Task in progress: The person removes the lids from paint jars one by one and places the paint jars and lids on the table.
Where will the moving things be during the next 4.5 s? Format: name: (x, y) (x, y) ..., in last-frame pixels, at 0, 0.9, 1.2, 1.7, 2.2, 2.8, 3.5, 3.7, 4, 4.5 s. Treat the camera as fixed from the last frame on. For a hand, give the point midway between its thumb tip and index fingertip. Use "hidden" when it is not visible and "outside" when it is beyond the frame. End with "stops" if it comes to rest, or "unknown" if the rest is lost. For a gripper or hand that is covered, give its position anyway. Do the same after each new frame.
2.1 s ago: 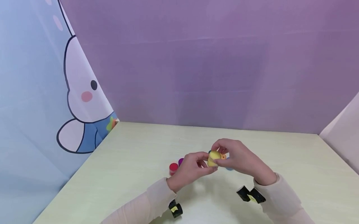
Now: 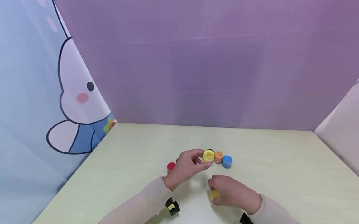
yellow paint jar: (208, 156) (207, 155) (208, 154) (208, 155) (209, 154) (211, 155) (213, 154) (213, 155) (214, 154) (219, 154)
right hand: (212, 198) (209, 198) (216, 182) (211, 155) (207, 157) (209, 158) (211, 157) (211, 158) (211, 156) (216, 156)

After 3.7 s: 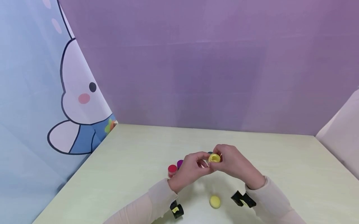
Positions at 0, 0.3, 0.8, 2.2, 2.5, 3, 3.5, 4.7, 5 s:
yellow paint jar: (214, 160) (215, 159) (220, 158) (240, 170) (240, 171) (240, 175) stops
blue paint jar: (228, 168) (228, 168) (228, 168) (228, 168) (228, 168) (228, 168) (227, 166) (227, 164) (223, 161)
blue jar lid: (228, 162) (228, 162) (228, 162) (228, 162) (228, 162) (228, 162) (229, 160) (228, 158) (225, 155)
left hand: (214, 164) (214, 163) (213, 163) (209, 161) (209, 162) (208, 160) (211, 158) stops
right hand: (212, 162) (212, 161) (217, 161) (238, 173) (237, 175) (227, 164) (226, 161) (225, 161) (221, 158)

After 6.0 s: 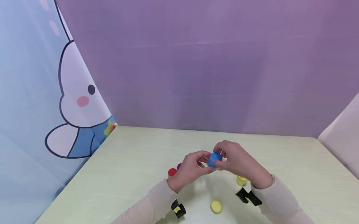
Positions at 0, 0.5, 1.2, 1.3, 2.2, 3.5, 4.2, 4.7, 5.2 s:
left hand: (214, 163) (217, 164) (218, 167) stops

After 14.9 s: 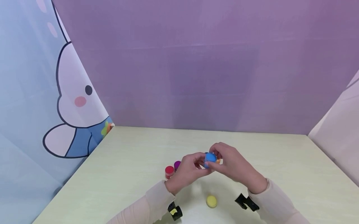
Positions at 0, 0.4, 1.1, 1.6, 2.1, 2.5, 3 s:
blue jar lid: (211, 157) (212, 159) (212, 159) (214, 159) (221, 161) (228, 170) (230, 194)
right hand: (207, 162) (208, 162) (209, 162) (210, 162) (218, 163) (226, 172) (227, 196)

